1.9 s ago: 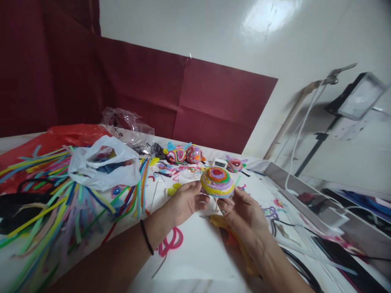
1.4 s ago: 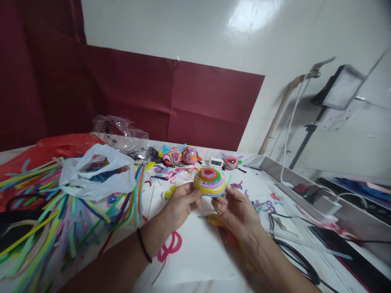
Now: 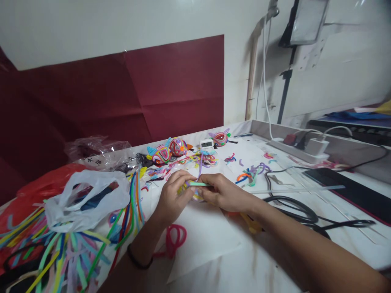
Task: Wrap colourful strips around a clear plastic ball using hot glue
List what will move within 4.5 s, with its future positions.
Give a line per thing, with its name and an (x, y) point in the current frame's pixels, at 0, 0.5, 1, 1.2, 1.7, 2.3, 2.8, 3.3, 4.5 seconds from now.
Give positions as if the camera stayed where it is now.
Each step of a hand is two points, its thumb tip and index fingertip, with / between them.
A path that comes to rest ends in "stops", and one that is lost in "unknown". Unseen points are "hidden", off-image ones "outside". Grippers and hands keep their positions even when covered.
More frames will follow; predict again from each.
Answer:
clear plastic half-ball wrapped in colourful strips: (192, 188) (192, 186) (185, 177) (183, 174) (180, 176) (182, 178) (182, 177) (182, 178) (191, 181)
short mint-green pipe cleaner: (197, 184) (197, 181) (198, 179) (194, 204) (200, 220) stops
yellow hot glue gun: (246, 219) (246, 219) (246, 219) (246, 219) (246, 219) (229, 201) (230, 179) (235, 162) hidden
left hand: (193, 187)/(199, 182) (194, 189)/(193, 189) (185, 181)/(184, 180) (181, 179)/(181, 180) (179, 178)/(178, 181) (182, 179)/(180, 181) (181, 178)/(179, 180) (182, 179)/(180, 181) (189, 184)/(190, 187)
right hand: (200, 192)/(202, 195) (201, 187)/(203, 190) (206, 181)/(204, 188) (205, 200)/(203, 209) (212, 191)/(207, 197) (236, 212)/(244, 211) (243, 194)/(249, 197) (241, 186)/(247, 178) unknown

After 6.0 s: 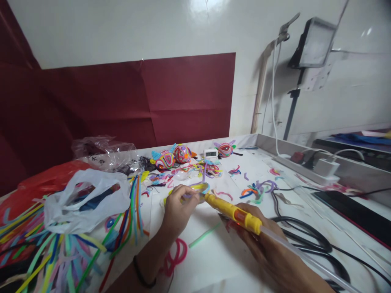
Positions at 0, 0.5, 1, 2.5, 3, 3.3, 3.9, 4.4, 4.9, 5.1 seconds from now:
yellow hot glue gun: hidden hidden (237, 212) (240, 210) (239, 213) (242, 209) (250, 203) (261, 198) stops

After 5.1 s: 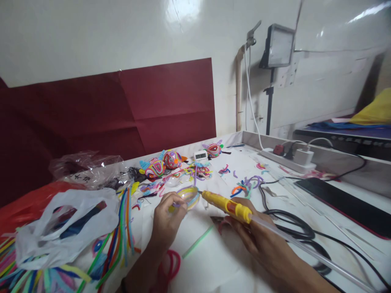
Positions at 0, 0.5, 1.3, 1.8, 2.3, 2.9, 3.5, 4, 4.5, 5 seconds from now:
clear plastic half-ball wrapped in colourful strips: (187, 198) (183, 196) (179, 193) (179, 195) (178, 196) (183, 199) (184, 199) (185, 201) (186, 201) (189, 202)
short mint-green pipe cleaner: (197, 243) (197, 243) (197, 243) (190, 233) (183, 224) (191, 201) (191, 203) (192, 205) (194, 204) (197, 206)
yellow hot glue gun: (228, 207) (235, 196) (221, 220) (208, 229) stops
left hand: (183, 204)/(184, 207) (179, 201)/(179, 204) (175, 198)/(175, 199) (176, 199)/(177, 202) (176, 200)/(177, 203) (181, 203)/(182, 206) (184, 203)/(184, 208) (184, 205)/(183, 210) (183, 205)/(183, 211) (186, 208)/(185, 214)
right hand: (232, 216)/(226, 212) (232, 209)/(234, 211) (234, 220)/(241, 214) (198, 244)/(202, 253) (196, 228)/(193, 237) (198, 199)/(198, 202) (200, 200)/(202, 204) (199, 201)/(197, 205) (204, 198)/(202, 201) (205, 200)/(205, 203)

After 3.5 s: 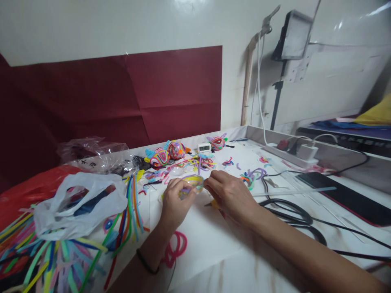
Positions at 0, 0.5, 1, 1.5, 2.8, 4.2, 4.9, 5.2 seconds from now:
clear plastic half-ball wrapped in colourful strips: (192, 185) (193, 186) (194, 186) (197, 187) (204, 195) (201, 190) (198, 182) (198, 181)
short mint-green pipe cleaner: (199, 188) (199, 190) (201, 189) (205, 191) (207, 196) (202, 197) (206, 190) (205, 186)
left hand: (192, 188)/(191, 193) (192, 190)/(191, 194) (192, 190)/(191, 194) (194, 192)/(194, 197) (196, 197)/(194, 198) (207, 196)/(207, 197) (200, 190)/(202, 192) (195, 187)/(197, 189)
right hand: (207, 185)/(208, 190) (207, 186)/(204, 190) (211, 184)/(210, 186) (212, 185)/(212, 188) (214, 191)/(211, 195) (213, 194)/(208, 198) (210, 189)/(209, 183) (214, 185)/(213, 183)

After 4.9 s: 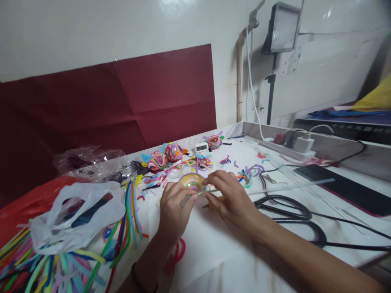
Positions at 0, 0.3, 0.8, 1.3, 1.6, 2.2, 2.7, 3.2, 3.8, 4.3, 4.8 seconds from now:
clear plastic half-ball wrapped in colourful strips: (192, 186) (192, 184) (195, 184) (196, 184) (197, 184) (196, 183) (196, 187) (198, 192) (196, 191) stops
left hand: (195, 193)/(197, 195) (190, 191)/(192, 193) (190, 191)/(193, 193) (192, 192)/(194, 195) (192, 192)/(194, 195) (193, 192)/(195, 195) (198, 195)/(200, 199) (201, 196)/(196, 178) (204, 198)/(192, 179) (172, 186)/(178, 174) (175, 183)/(179, 175)
right hand: (204, 191)/(202, 186) (208, 187)/(207, 185) (210, 184)/(210, 185) (211, 184)/(211, 186) (211, 183)/(210, 184) (213, 181)/(211, 182) (204, 196)/(198, 196) (206, 194)/(203, 197) (207, 194)/(205, 195) stops

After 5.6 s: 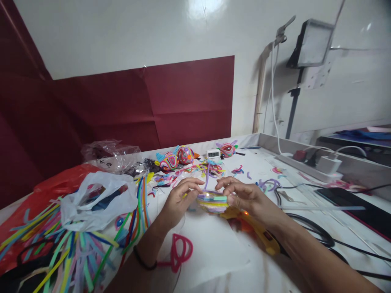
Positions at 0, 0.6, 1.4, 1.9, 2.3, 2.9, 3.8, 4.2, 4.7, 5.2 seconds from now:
short mint-green pipe cleaner: (219, 198) (219, 195) (219, 194) (215, 195) (213, 197) (212, 205) (217, 210) (218, 210) (218, 208) (217, 207)
left hand: (199, 190)/(202, 195) (202, 192)/(199, 198) (205, 195)/(199, 198) (206, 197)/(198, 199) (207, 199)/(199, 199) (206, 200)/(198, 202) (210, 206)/(202, 208) (211, 208)/(204, 209) (211, 207)/(206, 208) (210, 206)/(206, 206)
right hand: (226, 198)/(224, 202) (224, 194)/(222, 199) (223, 194)/(224, 199) (225, 195)/(219, 196) (226, 197)/(218, 200) (225, 201)/(215, 204) (220, 205)/(219, 203) (222, 207)/(225, 199) stops

